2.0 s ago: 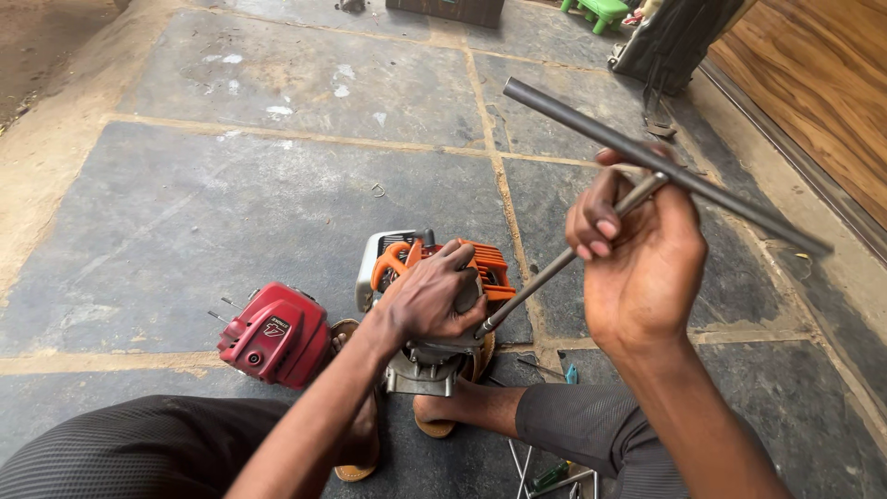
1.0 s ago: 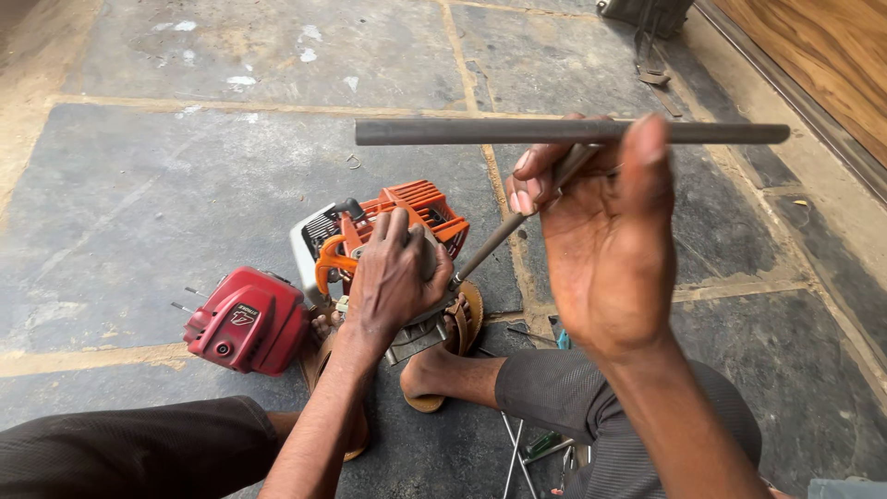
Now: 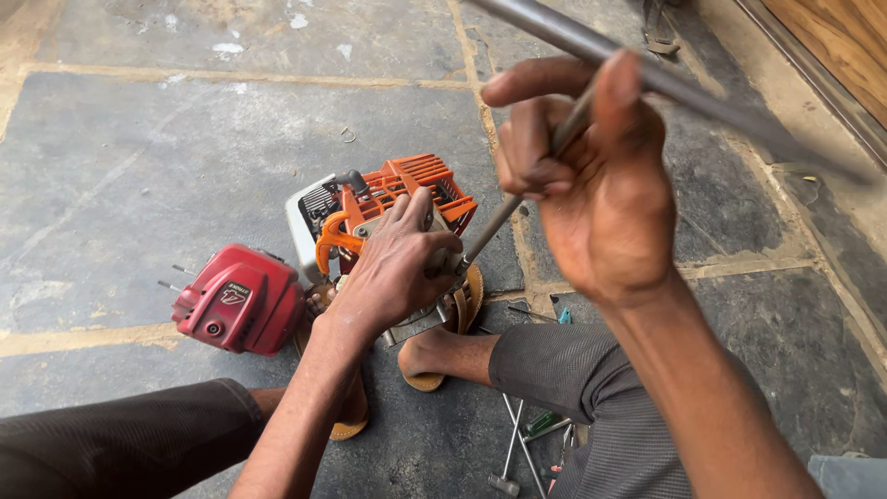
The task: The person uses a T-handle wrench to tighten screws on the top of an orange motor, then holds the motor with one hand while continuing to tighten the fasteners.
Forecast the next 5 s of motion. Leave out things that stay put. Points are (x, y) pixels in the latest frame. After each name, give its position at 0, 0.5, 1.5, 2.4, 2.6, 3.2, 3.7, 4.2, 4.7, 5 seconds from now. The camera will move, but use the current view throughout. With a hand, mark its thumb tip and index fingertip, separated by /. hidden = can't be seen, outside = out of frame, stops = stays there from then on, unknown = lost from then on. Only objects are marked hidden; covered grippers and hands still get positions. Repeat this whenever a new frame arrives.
metal T-handle wrench: (571, 125) (575, 131) (634, 163) (675, 167) (685, 172) (703, 153) (696, 156) (696, 160) (691, 184) (712, 196)
orange and grey motor: (385, 241) (389, 251) (394, 251) (399, 248) (401, 252) (393, 236) (389, 234) (387, 230) (378, 233) (386, 224)
left hand: (453, 286)/(457, 251) (452, 275)/(466, 257) (465, 288)/(471, 270) (474, 271)/(472, 264) (465, 273)/(473, 266) (463, 282)/(476, 260) (474, 272)/(471, 249) (462, 275)/(477, 246) (470, 272)/(462, 261) (460, 262)/(476, 248)
right hand: (633, 78)/(500, 125) (607, 126)/(526, 79) (664, 87)/(596, 178) (731, 77)/(676, 162) (727, 92)/(680, 167) (723, 82)/(673, 162) (713, 87)/(663, 161) (712, 82)/(668, 161) (717, 104)/(666, 203) (754, 129)/(692, 225)

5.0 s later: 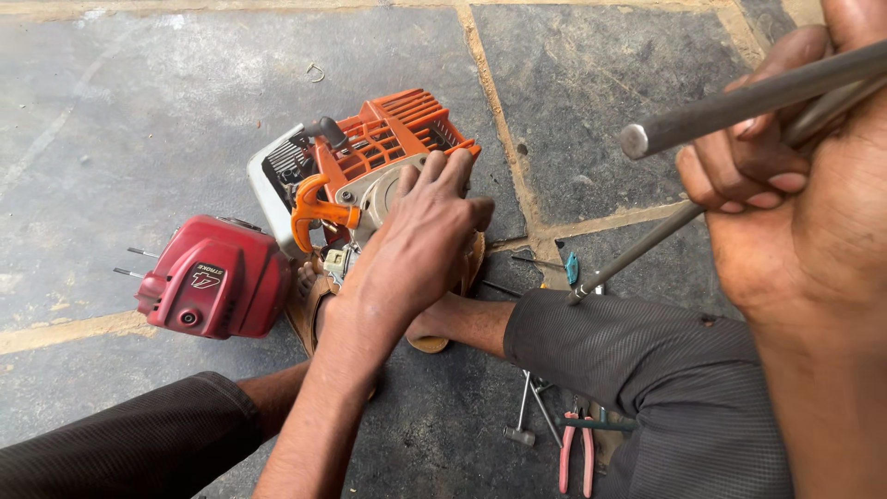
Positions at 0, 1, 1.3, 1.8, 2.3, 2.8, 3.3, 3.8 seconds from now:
metal T-handle wrench: (797, 128) outside outside (886, 198) (743, 207) (663, 189) (677, 47) (619, 70)
orange and grey motor: (364, 187) (352, 199) (350, 186) (379, 199) stops
left hand: (455, 229)/(473, 211) (457, 245)/(455, 237) (504, 231)/(486, 211) (502, 313)/(515, 328) (482, 298)/(481, 293) (506, 314)/(507, 312) (443, 297)/(442, 296) (393, 304)/(392, 307)
right hand: (870, 23)/(767, 170) outside outside outside/(851, 184) (812, 129)/(786, 175) (757, 113)/(764, 167) outside/(665, 75) outside/(588, 124)

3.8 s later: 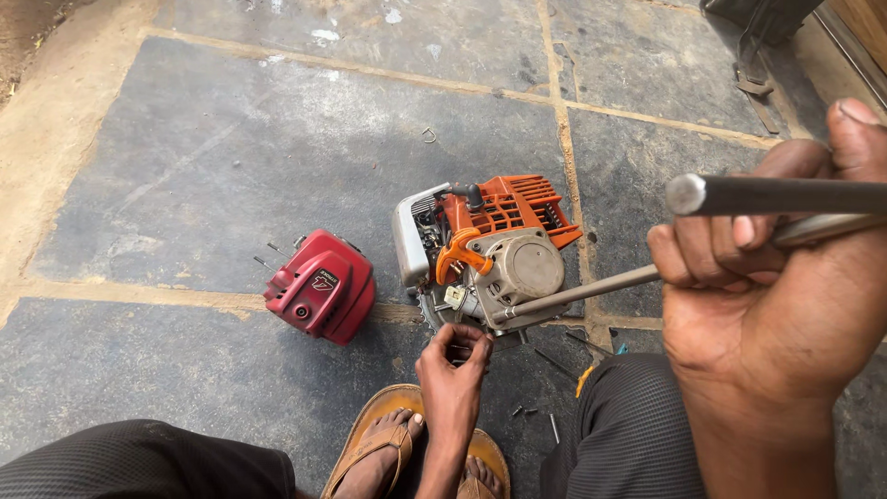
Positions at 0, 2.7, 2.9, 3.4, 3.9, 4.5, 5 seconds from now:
metal T-handle wrench: (790, 233) hidden hidden hidden (719, 214) (677, 266) (644, 299)
left hand: (488, 338)/(484, 341) (549, 280)/(540, 252) (555, 290)/(548, 270) (545, 280)/(549, 273) (547, 285)/(544, 270) (545, 284)/(536, 261) (551, 303)/(561, 272)
right hand: (874, 125)/(767, 259) (543, 279)/(557, 278) (515, 247)/(525, 249) (531, 157)/(506, 195) (719, 175)/(636, 252) (744, 259)/(581, 282) (652, 285)/(573, 270)

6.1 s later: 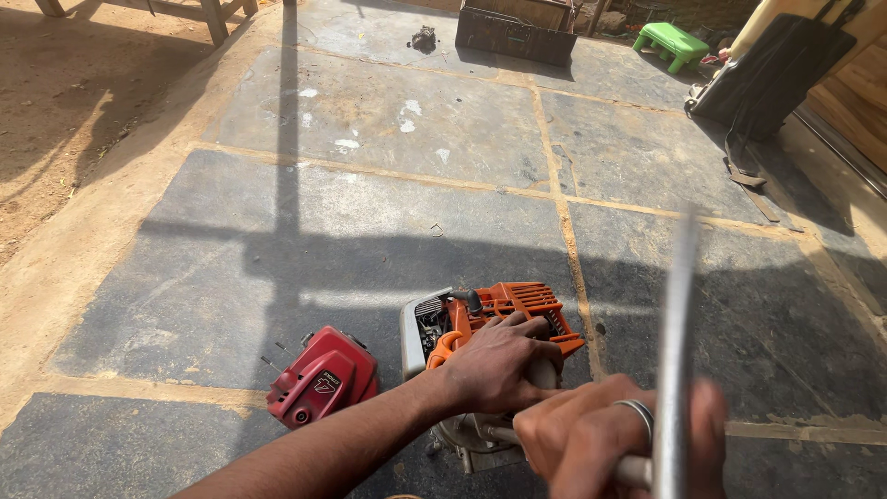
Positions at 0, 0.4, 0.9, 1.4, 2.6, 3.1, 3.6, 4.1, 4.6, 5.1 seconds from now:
metal T-handle wrench: (644, 469) (635, 407) (642, 398) (637, 359) (622, 380) (630, 376) (660, 338) (642, 313) (676, 355) (645, 338)
right hand: (699, 376)/(607, 479) (666, 405)/(578, 395) (730, 454)/(608, 416) (636, 379)/(592, 322) (681, 379)/(576, 420) (528, 419)/(612, 318) (741, 281)/(607, 358) (582, 332)/(598, 270) (805, 286)/(639, 365) (708, 333)/(601, 322)

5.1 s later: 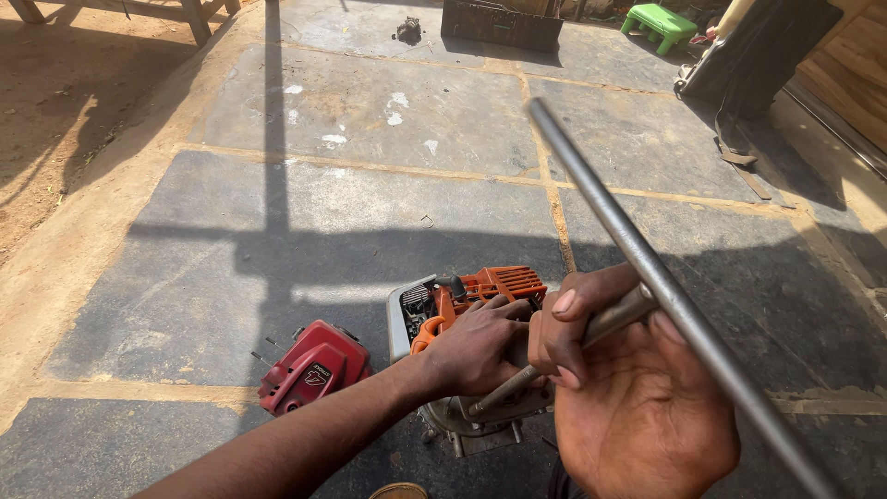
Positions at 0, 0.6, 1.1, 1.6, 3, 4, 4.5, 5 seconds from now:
metal T-handle wrench: (613, 317) (618, 340) (642, 343) (603, 332) (622, 320) (653, 335) (747, 409) (752, 418)
left hand: (544, 382)/(545, 336) (543, 381)/(545, 336) (542, 378)/(541, 332) (542, 379)/(541, 339) (548, 385)/(545, 325) (500, 377)/(535, 332) (476, 409)/(502, 400) (466, 395)/(464, 413)
right hand: (672, 309)/(571, 304) (588, 350)/(593, 274) (748, 273)/(582, 383) (655, 339)/(547, 323) (685, 292)/(540, 322) (695, 331)/(602, 286) (869, 401)/(710, 323) (807, 419)/(691, 349)

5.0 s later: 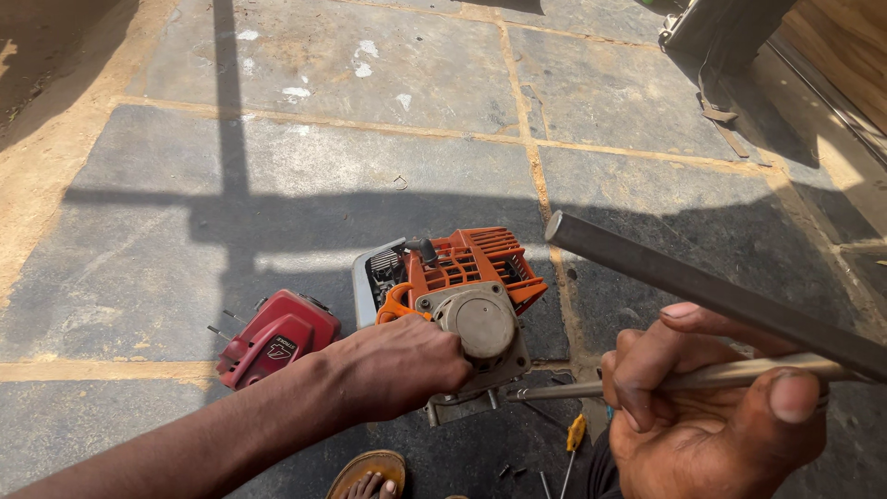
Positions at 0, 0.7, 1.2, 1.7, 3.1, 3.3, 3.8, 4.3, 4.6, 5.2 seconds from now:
metal T-handle wrench: (735, 373) (748, 351) (798, 319) outside (489, 83) (504, 73) (512, 101) (457, 144) (448, 139) (431, 148)
left hand: (443, 360)/(440, 378) outside (497, 472)/(498, 470) (423, 335)/(429, 278) (396, 314)/(412, 298) (429, 329)/(422, 322) (515, 345)/(504, 310) (520, 348)/(524, 304) (523, 352)/(522, 314) (516, 348)/(521, 312)
right hand: (795, 372)/(673, 305) (811, 330)/(716, 299) (884, 310)/(748, 300) outside/(875, 337) (558, 17)/(508, 49) outside (511, 0)/(518, 42) outside/(505, 15) outside outside

